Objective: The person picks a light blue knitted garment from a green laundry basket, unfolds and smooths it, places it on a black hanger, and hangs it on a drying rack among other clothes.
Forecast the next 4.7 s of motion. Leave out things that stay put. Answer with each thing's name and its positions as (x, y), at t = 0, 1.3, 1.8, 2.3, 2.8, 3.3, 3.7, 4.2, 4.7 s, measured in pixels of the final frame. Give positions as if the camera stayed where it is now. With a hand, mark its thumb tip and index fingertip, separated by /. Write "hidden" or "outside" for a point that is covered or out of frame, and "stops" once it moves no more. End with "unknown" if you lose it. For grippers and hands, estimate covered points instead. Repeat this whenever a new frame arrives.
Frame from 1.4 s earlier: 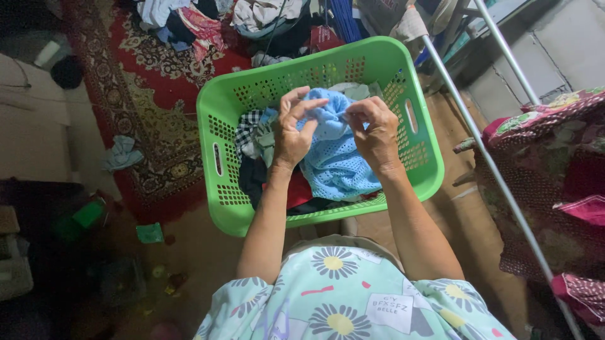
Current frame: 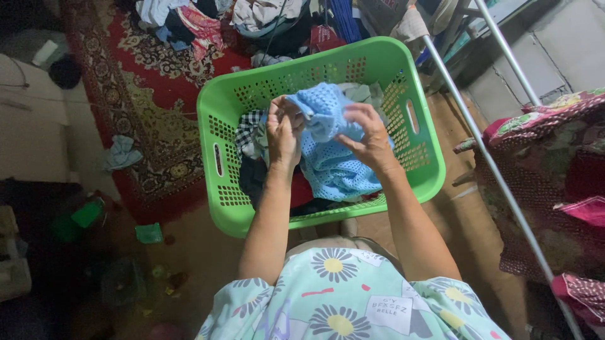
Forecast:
light blue knitted garment: (335, 140) (333, 143) (333, 148) (333, 148) (335, 148) (337, 149) (340, 151) (342, 147) (344, 148)
left hand: (293, 100)/(292, 100) (297, 114)/(299, 116) (328, 124)/(315, 109) (294, 109)/(303, 105) (300, 110)/(304, 105) (317, 117)/(316, 113) (318, 115)/(317, 112) (315, 116)/(312, 112) (299, 113)/(298, 112)
right hand: (335, 136)/(344, 120) (358, 104)/(356, 106) (353, 106)/(354, 108) (345, 120)/(339, 110) (356, 106)/(349, 105) (354, 111)/(359, 108) (341, 123)/(344, 111) (368, 101)/(370, 101) (380, 104)/(384, 103)

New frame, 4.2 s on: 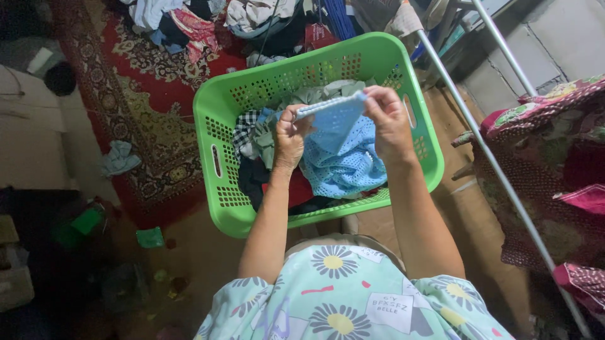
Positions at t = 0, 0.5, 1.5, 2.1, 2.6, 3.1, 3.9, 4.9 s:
light blue knitted garment: (340, 144) (342, 145) (341, 155) (345, 127) (340, 149) (344, 154) (343, 154) (335, 157)
left hand: (312, 114)/(309, 110) (296, 112)/(295, 110) (336, 150)/(338, 143) (246, 119)/(251, 116) (283, 145)/(275, 135) (329, 152)/(331, 141) (286, 119)/(280, 119) (331, 151)/(323, 161)
right hand: (365, 97)/(367, 96) (376, 99)/(381, 98) (367, 163)/(378, 152) (425, 108)/(427, 88) (388, 129)/(386, 113) (389, 130)/(397, 122) (383, 118)/(387, 105) (373, 146)/(375, 145)

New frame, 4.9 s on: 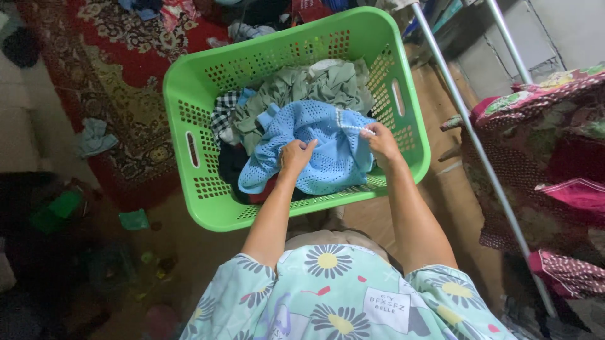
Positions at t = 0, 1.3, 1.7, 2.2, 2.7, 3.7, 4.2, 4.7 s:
light blue knitted garment: (320, 146) (308, 141) (309, 142) (310, 125) (307, 141) (324, 121) (316, 141) (316, 136)
left hand: (315, 141)/(307, 150) (299, 146)/(282, 132) (288, 136)/(282, 137) (210, 109)/(203, 105) (262, 137)/(251, 130) (181, 113)/(196, 112) (267, 145)/(254, 138) (273, 136)/(267, 141)
right hand: (360, 134)/(362, 133) (323, 159)/(325, 142) (327, 158)/(330, 143) (415, 84)/(411, 87) (365, 115)/(373, 115) (474, 84)/(451, 82) (358, 119)/(375, 111) (349, 116)/(373, 114)

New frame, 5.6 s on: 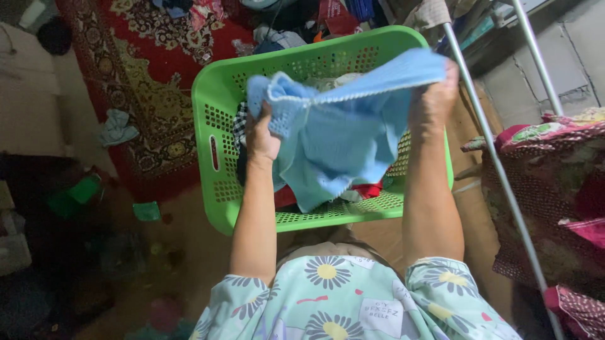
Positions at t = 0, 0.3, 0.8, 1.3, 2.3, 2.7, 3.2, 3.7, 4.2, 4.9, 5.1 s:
light blue knitted garment: (340, 123) (339, 113) (337, 136) (333, 141) (334, 139) (330, 141) (330, 143) (328, 146) (329, 149) (321, 155) (333, 153)
left hand: (265, 104)/(262, 97) (260, 115)/(266, 107) (284, 150)/(269, 140) (299, 145)/(290, 145) (299, 152)/(291, 151) (270, 130)/(267, 135) (259, 114)/(257, 118) (255, 115)/(250, 120) (276, 132)/(268, 130) (265, 123)/(260, 124) (270, 160)/(270, 147)
right hand: (430, 62)/(435, 55) (442, 88)/(439, 91) (364, 135)/(373, 118) (338, 131)/(344, 121) (363, 143)/(359, 135) (373, 129)/(380, 133) (388, 123)/(388, 109) (386, 128)/(395, 122) (405, 118)/(406, 117) (392, 156)/(395, 145) (412, 141)/(420, 144)

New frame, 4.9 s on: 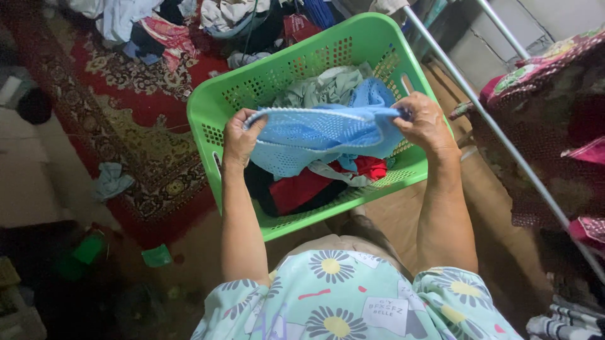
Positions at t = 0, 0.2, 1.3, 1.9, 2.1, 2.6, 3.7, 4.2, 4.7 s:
light blue knitted garment: (326, 134) (337, 130) (367, 95) (385, 59) (390, 40) (396, 4) outside (404, 10) (388, 58)
left hand: (267, 116)/(262, 118) (277, 153)/(275, 141) (292, 73)/(283, 68) (322, 1)/(318, 1) outside outside outside outside (360, 21)/(359, 17)
right hand: (393, 119)/(393, 109) (409, 97)/(417, 98) (445, 9)/(454, 15) outside outside outside outside outside outside

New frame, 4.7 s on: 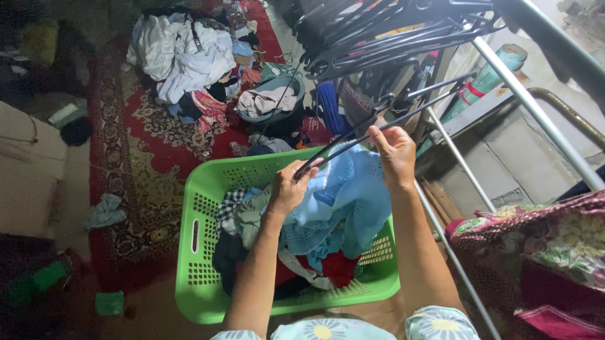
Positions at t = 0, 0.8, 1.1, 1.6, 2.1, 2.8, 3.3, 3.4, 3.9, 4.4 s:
light blue knitted garment: (338, 196) (309, 227) (294, 235) (278, 234) (279, 233) (289, 228) (292, 226) stops
black plastic hanger: (389, 115) (358, 189) (356, 205) (315, 204) (293, 206) (302, 208) (313, 215) (313, 215) (303, 216) (298, 214)
left hand: (318, 167)/(319, 163) (285, 247)/(280, 219) (253, 227)/(252, 224) (241, 219)/(242, 215) (235, 212)/(239, 208) (242, 213)/(245, 213) (227, 205)/(239, 203) (229, 204)/(240, 202) (246, 209)/(253, 203) (248, 222)/(249, 208)
right hand: (368, 127)/(373, 133) (351, 188)/(349, 189) (345, 219)/(340, 200) (308, 225)/(311, 217) (307, 232)/(305, 225) (313, 216)/(313, 212) (328, 224)/(329, 215) (327, 224)/(328, 217) (312, 222)/(325, 223) (314, 217)/(320, 216)

